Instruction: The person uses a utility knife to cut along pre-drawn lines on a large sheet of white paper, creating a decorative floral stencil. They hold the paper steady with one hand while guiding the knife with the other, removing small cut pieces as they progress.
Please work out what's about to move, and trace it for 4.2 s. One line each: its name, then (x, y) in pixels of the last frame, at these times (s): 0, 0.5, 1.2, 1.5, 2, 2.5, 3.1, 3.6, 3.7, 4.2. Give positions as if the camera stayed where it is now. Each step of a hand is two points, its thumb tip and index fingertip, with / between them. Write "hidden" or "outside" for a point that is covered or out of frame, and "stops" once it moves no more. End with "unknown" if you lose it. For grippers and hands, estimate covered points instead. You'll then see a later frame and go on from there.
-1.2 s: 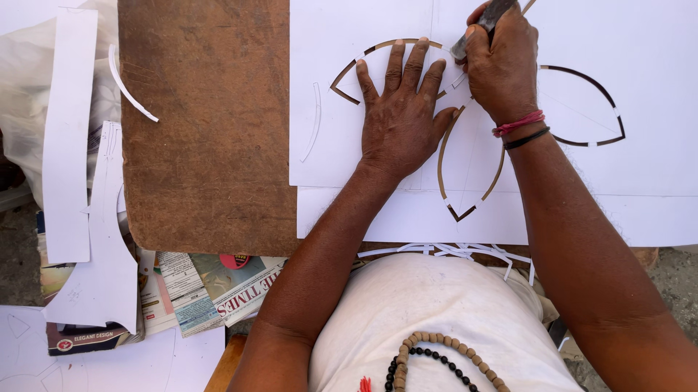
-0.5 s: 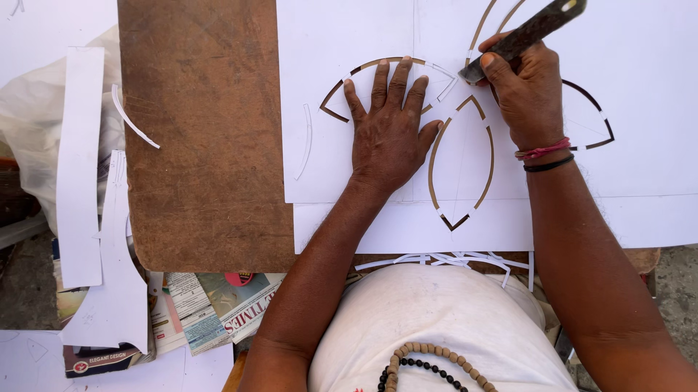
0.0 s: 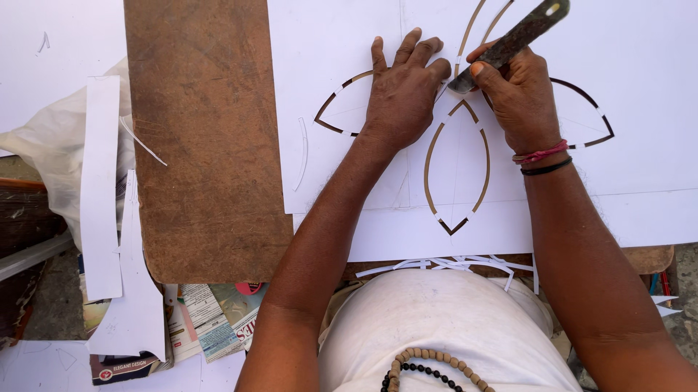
flat metal cutting knife: (509, 45) (580, 65) outside outside outside outside outside outside outside (660, 205)
large white floral stencil sheet: (480, 125) (480, 125) (510, 72) (517, 71) (504, 46) (431, 62) (352, 35) (442, 20) (448, 45) (425, 73)
small cut-out paper strip: (442, 93) (422, 27) outside outside outside hidden hidden hidden hidden hidden
left hand: (427, 84)/(443, 75) (397, 22)/(401, 19) (285, 73)/(266, 56) (280, 51)/(265, 41) outside (136, 55)/(129, 16) (129, 113)/(108, 75) (500, 198)/(502, 157) (515, 226)/(517, 190) (464, 237)/(468, 203)
right hand: (474, 65)/(472, 60) (537, 70)/(536, 68) outside outside outside outside outside outside outside (662, 182)/(643, 178)

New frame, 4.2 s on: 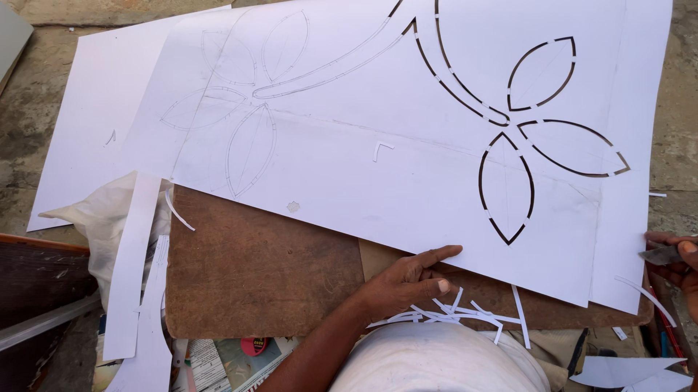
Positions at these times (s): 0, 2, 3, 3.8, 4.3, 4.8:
flat metal cutting knife: (667, 255) hidden hidden (660, 179) (668, 178) (494, 99)
large white floral stencil sheet: (409, 136) (421, 150) (405, 162) (386, 158) (385, 157) (371, 165)
left hand: (453, 288)/(458, 255) (206, 204)/(179, 192) (188, 161)/(172, 152) (171, 180)/(156, 170) (160, 192)/(137, 172) (340, 114)/(336, 89)

